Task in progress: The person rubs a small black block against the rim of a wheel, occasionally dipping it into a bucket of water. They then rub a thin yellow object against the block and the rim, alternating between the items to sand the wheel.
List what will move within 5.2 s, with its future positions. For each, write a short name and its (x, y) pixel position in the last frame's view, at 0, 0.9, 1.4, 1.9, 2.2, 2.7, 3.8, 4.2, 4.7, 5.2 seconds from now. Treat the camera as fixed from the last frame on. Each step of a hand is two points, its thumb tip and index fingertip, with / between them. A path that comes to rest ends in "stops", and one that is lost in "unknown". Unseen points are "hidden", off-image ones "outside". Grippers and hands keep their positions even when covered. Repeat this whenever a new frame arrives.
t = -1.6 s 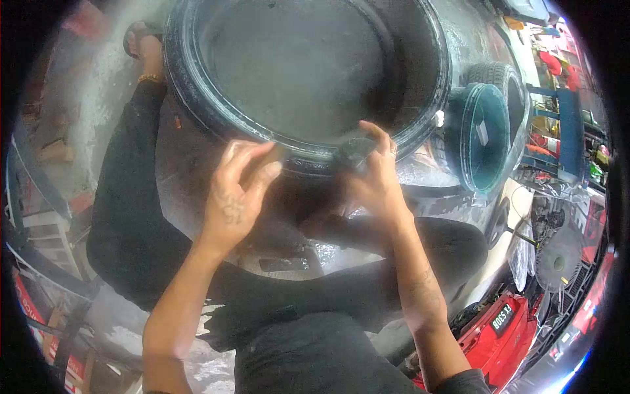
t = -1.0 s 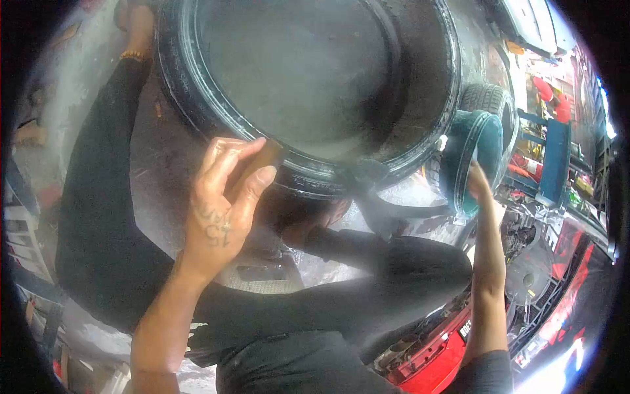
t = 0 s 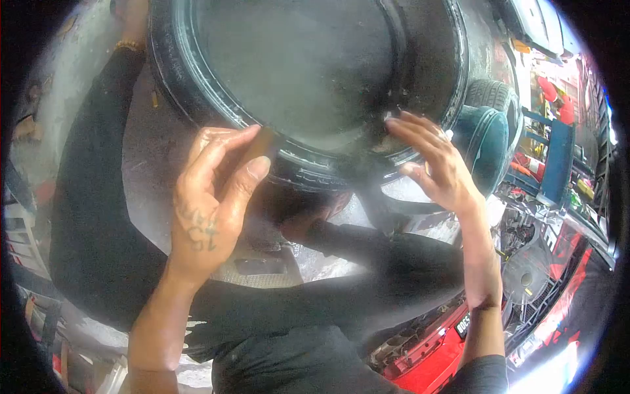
thin yellow sanding block: (258, 150) (324, 159) (362, 176) (358, 130) (376, 144) (362, 185) (376, 135) (367, 152) (374, 149) (343, 155)
long black plastic trim piece: (413, 207) (446, 206) (443, 196) (445, 213) (445, 216) (445, 209) (447, 221) (450, 217) (444, 211) (447, 216)
left hand: (265, 159)/(256, 132) (341, 168)/(326, 132) (372, 185)/(369, 156) (366, 121)/(354, 104) (379, 154)/(370, 132) (371, 186)/(360, 163) (382, 130)/(370, 110) (375, 158)/(364, 133) (376, 156)/(366, 133) (379, 89)/(361, 67)
right hand: (391, 178)/(388, 129) (348, 182)/(357, 152) (339, 199)/(353, 160) (340, 192)/(357, 160) (343, 195)/(359, 159) (336, 191)/(351, 152) (343, 191)/(363, 160) (340, 190)/(356, 156) stops

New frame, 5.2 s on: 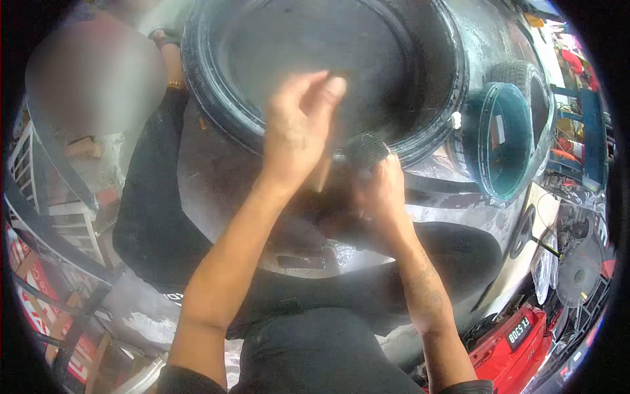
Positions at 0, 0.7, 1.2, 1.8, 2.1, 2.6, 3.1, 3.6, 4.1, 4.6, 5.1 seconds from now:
thin yellow sanding block: (327, 138) (364, 133) (367, 121) (385, 123) (341, 148) (377, 133) (398, 114) (330, 120) (355, 137) (345, 112) (352, 146)
left hand: (338, 82)/(327, 71) (369, 149)/(360, 118) (368, 129)/(365, 112) (384, 128)/(380, 112) (344, 154)/(339, 130) (375, 140)/(379, 121) (388, 126)/(391, 108) (338, 117)/(334, 103) (359, 139)/(353, 124) (362, 95)/(354, 92) (357, 148)/(353, 134)
right hand: (351, 179)/(361, 146) (350, 181)/(365, 157) (348, 185)/(362, 157) (353, 181)/(363, 151) (349, 180)/(360, 149) (348, 187)/(363, 159) (351, 184)/(364, 160) (350, 180)/(361, 150) stops

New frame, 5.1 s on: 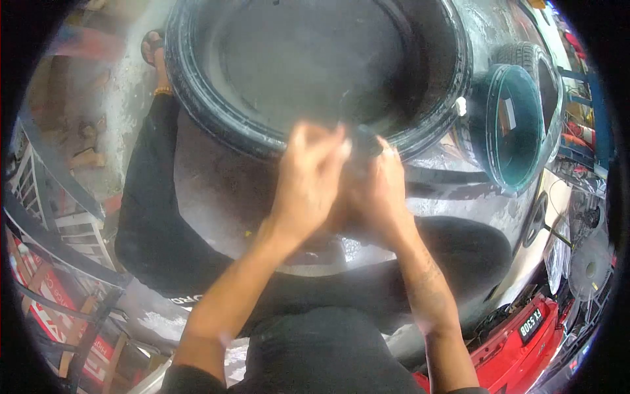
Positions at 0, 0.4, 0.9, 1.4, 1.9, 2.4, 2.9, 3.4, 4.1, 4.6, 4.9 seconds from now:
thin yellow sanding block: (343, 143) (327, 158) (346, 122) (345, 141) (378, 82) (416, 72) (452, 66) (338, 157) (336, 150) (341, 136) (345, 123)
long black plastic trim piece: (453, 177) (454, 178) (453, 182) (454, 179) (462, 185) (477, 189) (469, 188) (452, 175) stops
left hand: (347, 145)/(343, 130) (346, 159)/(341, 138) (350, 123)/(343, 110) (349, 143)/(347, 129) (418, 49)/(410, 48) (465, 136)/(463, 133) (463, 72)/(444, 48) (342, 165)/(341, 140) (339, 154)/(335, 137) (343, 145)/(341, 126) (347, 127)/(344, 111)
right hand: (348, 176)/(360, 144) (348, 177)/(357, 144) (350, 179)/(359, 142) (347, 177)/(360, 142) (353, 173)/(358, 146) (321, 152)/(325, 129) (345, 172)/(360, 139) (347, 182)/(360, 142) stops

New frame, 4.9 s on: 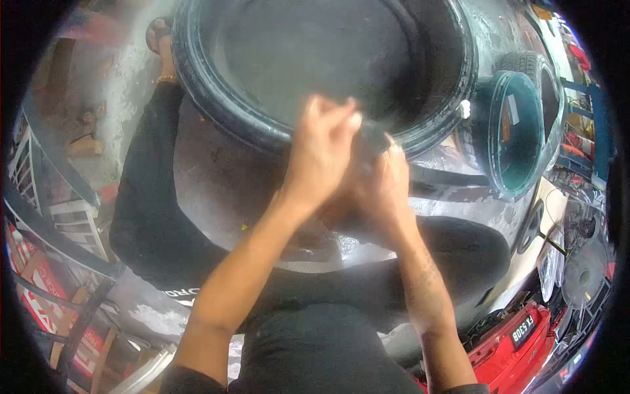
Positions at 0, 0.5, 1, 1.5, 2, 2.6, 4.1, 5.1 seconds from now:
thin yellow sanding block: (352, 116) (317, 139) (352, 104) (313, 123) (360, 106) (338, 136) (357, 113) (360, 101)
left hand: (355, 121)/(352, 104) (320, 136)/(316, 120) (356, 101)/(353, 89) (321, 117)/(317, 104) (363, 104)/(354, 90) (351, 131)/(347, 115) (364, 109)/(359, 99) (371, 95)/(360, 93)

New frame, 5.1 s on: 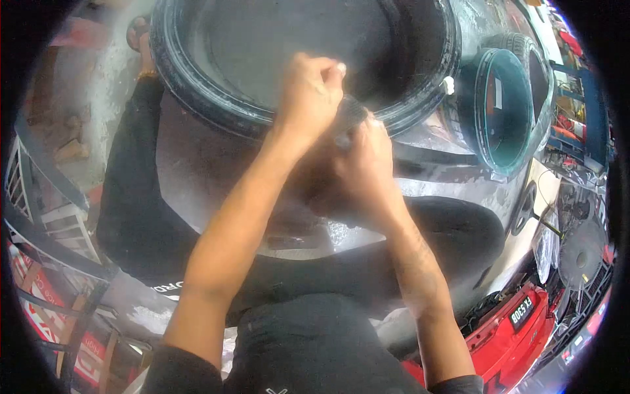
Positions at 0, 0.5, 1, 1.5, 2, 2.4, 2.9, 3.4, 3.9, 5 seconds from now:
thin yellow sanding block: (337, 79) (284, 113) (290, 117) (279, 104) (291, 114) (283, 118) (325, 85) (337, 83) (332, 86) hidden
long black plastic trim piece: (443, 158) (450, 158) (455, 163) (458, 164) (456, 164) (456, 164) (451, 163) (445, 164) (445, 160) (460, 172)
left hand: (347, 71)/(336, 71) (299, 66)/(297, 62) (284, 143)/(318, 108) (283, 110)/(276, 74) (284, 135)/(322, 97) (278, 139)/(308, 104) (330, 88)/(327, 81) (342, 77)/(334, 69) (337, 79)/(330, 72) (508, 132)/(507, 125)
right hand: (330, 151)/(347, 119) (337, 144)/(342, 113) (337, 147)/(341, 114) (337, 147)/(336, 120) (336, 145)/(338, 115) (336, 145)/(337, 116) (334, 152)/(340, 118) (334, 151)/(343, 118) (337, 155)/(344, 124) (385, 123)/(378, 100)

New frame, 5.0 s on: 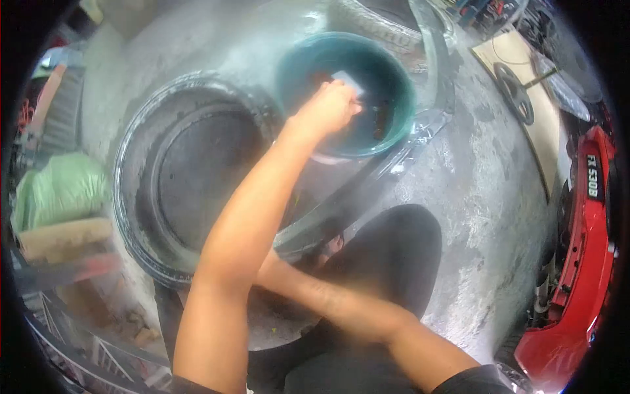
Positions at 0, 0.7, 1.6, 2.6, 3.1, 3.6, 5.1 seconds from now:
thin yellow sanding block: hidden hidden (201, 281) (202, 309) (226, 323) (232, 330) hidden
black sandpaper sheet: hidden (321, 71) (181, 259) (205, 308) (206, 304) (207, 308) (225, 265)
long black plastic trim piece: (384, 172) (369, 174) (381, 172) (381, 172) (381, 172) (381, 172) (376, 178)
left hand: (357, 107)/(352, 103) (315, 94)/(308, 69) (145, 271)/(177, 243) (189, 308)/(184, 287) (186, 308)/(196, 290) (185, 310)/(200, 284) (269, 290)/(249, 268)
right hand: (215, 261)/(213, 246) (223, 288)/(230, 239) (200, 245)/(204, 239) (200, 294)/(205, 286) (200, 292)/(199, 276) (198, 298)/(182, 268) (203, 258)/(201, 251)

